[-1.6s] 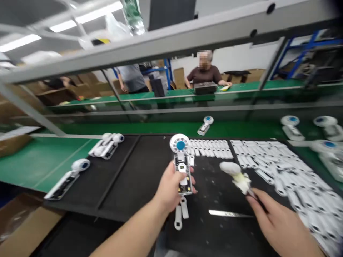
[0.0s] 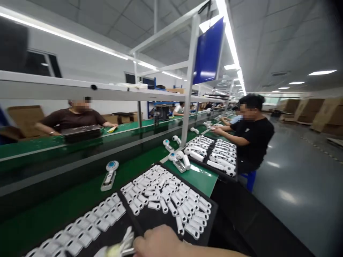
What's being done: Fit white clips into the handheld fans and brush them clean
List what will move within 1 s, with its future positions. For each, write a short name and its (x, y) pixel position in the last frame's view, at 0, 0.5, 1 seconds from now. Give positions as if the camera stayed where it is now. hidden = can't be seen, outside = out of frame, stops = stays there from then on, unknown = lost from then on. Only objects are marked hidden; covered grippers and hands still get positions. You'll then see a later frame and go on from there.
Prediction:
taped tool with white head: (117, 249) outside outside

